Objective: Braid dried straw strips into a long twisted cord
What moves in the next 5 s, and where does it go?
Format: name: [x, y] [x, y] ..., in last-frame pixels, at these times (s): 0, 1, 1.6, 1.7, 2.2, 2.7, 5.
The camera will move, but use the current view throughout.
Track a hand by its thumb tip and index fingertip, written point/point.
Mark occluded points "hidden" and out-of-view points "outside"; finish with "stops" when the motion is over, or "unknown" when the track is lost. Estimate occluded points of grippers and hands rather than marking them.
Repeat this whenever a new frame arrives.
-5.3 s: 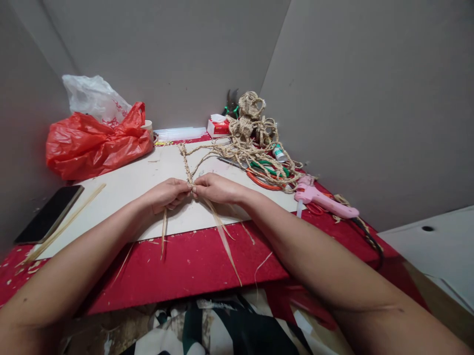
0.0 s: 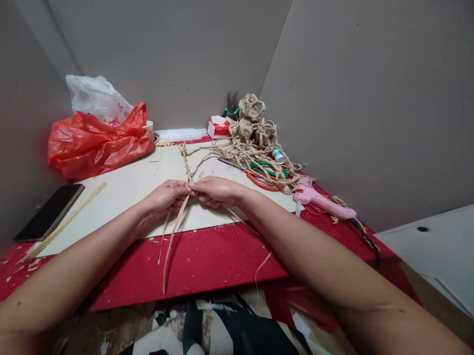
left hand: [195, 191]/[194, 197] [203, 232]/[205, 233] [191, 184]/[191, 191] [193, 188]/[193, 196] [195, 193]/[190, 201] [195, 195]/[183, 201] [215, 252]/[200, 261]
right hand: [187, 185]/[193, 198] [187, 195]/[189, 199] [188, 189]/[194, 193] [190, 190]/[194, 195] [199, 194]/[201, 203] [195, 209]/[197, 215] [188, 197]/[197, 195]

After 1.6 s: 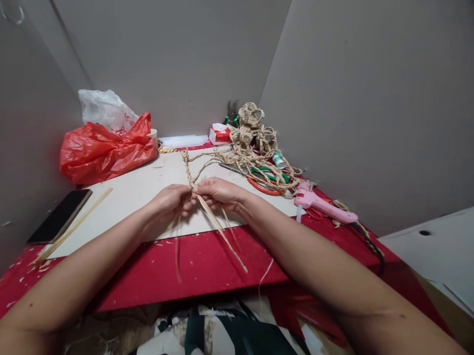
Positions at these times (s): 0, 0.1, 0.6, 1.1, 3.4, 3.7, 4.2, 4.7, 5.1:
thin straw strip: [147, 220] [147, 220] [147, 220] [147, 220] [147, 220] [134, 243] [155, 215] [150, 236] [154, 230]
left hand: [193, 189]/[194, 195] [195, 192]/[195, 200] [198, 198]/[193, 205] [198, 200]/[186, 205] [217, 253]/[202, 262] [156, 199]/[149, 202] [161, 199]/[160, 199] [189, 199]/[188, 201] [187, 200]/[190, 200]
right hand: [191, 194]/[197, 197] [192, 195]/[196, 199] [201, 198]/[203, 207] [197, 213]/[199, 219] [191, 201]/[199, 200] [190, 197]/[193, 200] [188, 197]/[191, 201] [189, 197]/[193, 202] [189, 197]/[195, 200]

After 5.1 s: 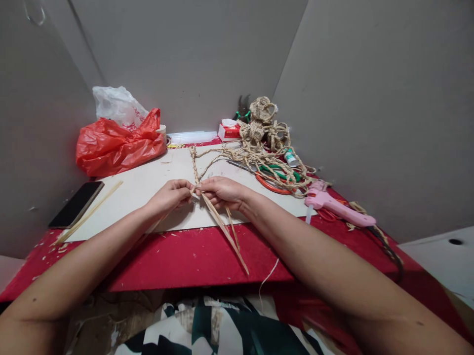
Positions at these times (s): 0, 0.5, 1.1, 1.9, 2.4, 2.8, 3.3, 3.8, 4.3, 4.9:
thin straw strip: [160, 221] [170, 236] [161, 234] hidden hidden hidden hidden hidden hidden hidden
left hand: [193, 194]/[195, 194] [191, 193]/[195, 200] [195, 197]/[197, 204] [200, 193]/[195, 201] [198, 194]/[189, 201] [201, 194]/[195, 202] [199, 194]/[197, 200] [194, 198]/[196, 204] [196, 205]/[201, 206] [192, 192]/[193, 195]
right hand: [195, 191]/[200, 194] [193, 191]/[199, 196] [192, 195]/[198, 200] [199, 197]/[199, 205] [197, 201]/[195, 211] [191, 216]/[196, 223] [193, 188]/[196, 201] [192, 195]/[195, 200] [190, 199]/[197, 201] [190, 198]/[192, 200]

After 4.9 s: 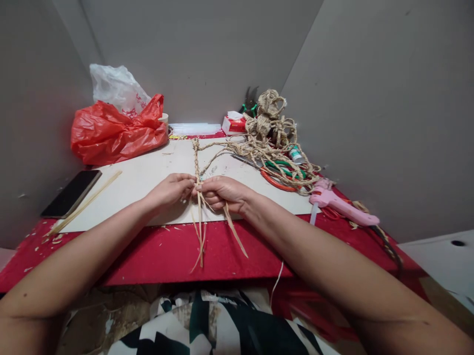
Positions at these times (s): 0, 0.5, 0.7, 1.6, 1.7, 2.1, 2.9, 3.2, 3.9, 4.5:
left hand: [197, 184]/[198, 188] [201, 190]/[199, 199] [202, 190]/[198, 198] [203, 191]/[195, 198] [203, 190]/[197, 196] [203, 189]/[200, 196] [198, 205]/[199, 204] [195, 186]/[192, 198] [201, 188]/[197, 199] [201, 188]/[189, 198]
right hand: [195, 190]/[197, 193] [199, 193]/[202, 200] [202, 193]/[207, 201] [191, 214]/[204, 227] [197, 179]/[204, 197] [192, 182]/[199, 195] [191, 191]/[204, 195] [194, 188]/[196, 192] [200, 193]/[200, 201] [192, 206]/[193, 211]

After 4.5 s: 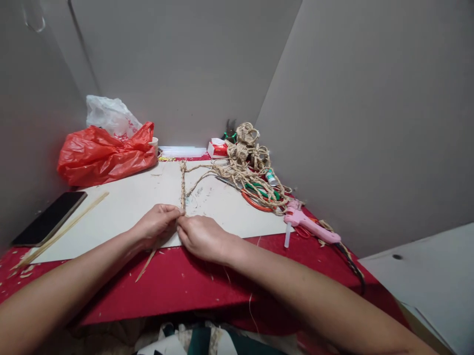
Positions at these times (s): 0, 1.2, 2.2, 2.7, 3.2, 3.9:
braided straw cord with loose ends: [183, 190] [170, 178] [185, 173] [169, 173] [188, 187] [198, 138]
tangled bundle of straw cord: [251, 181] [241, 165] [266, 160] [251, 171] [255, 173] [255, 173]
left hand: [187, 212]/[175, 222] [171, 196]/[168, 206] [165, 193]/[165, 202] [158, 187]/[157, 197] [177, 210]/[180, 215] [168, 202]/[171, 206]
right hand: [178, 230]/[180, 234] [211, 157]/[213, 159] [278, 122]/[275, 118] [255, 149]/[250, 148] [201, 172]/[195, 158] [223, 85]/[223, 93]

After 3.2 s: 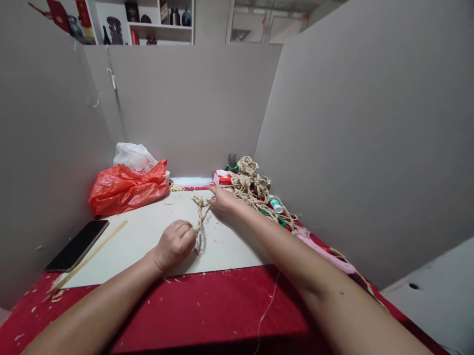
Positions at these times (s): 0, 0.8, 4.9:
braided straw cord with loose ends: [200, 215] [209, 175] [259, 177]
left hand: [193, 236]/[195, 241] [185, 228]/[187, 232] [256, 141]/[265, 144]
right hand: [211, 201]/[205, 188] [226, 137]/[226, 142] outside

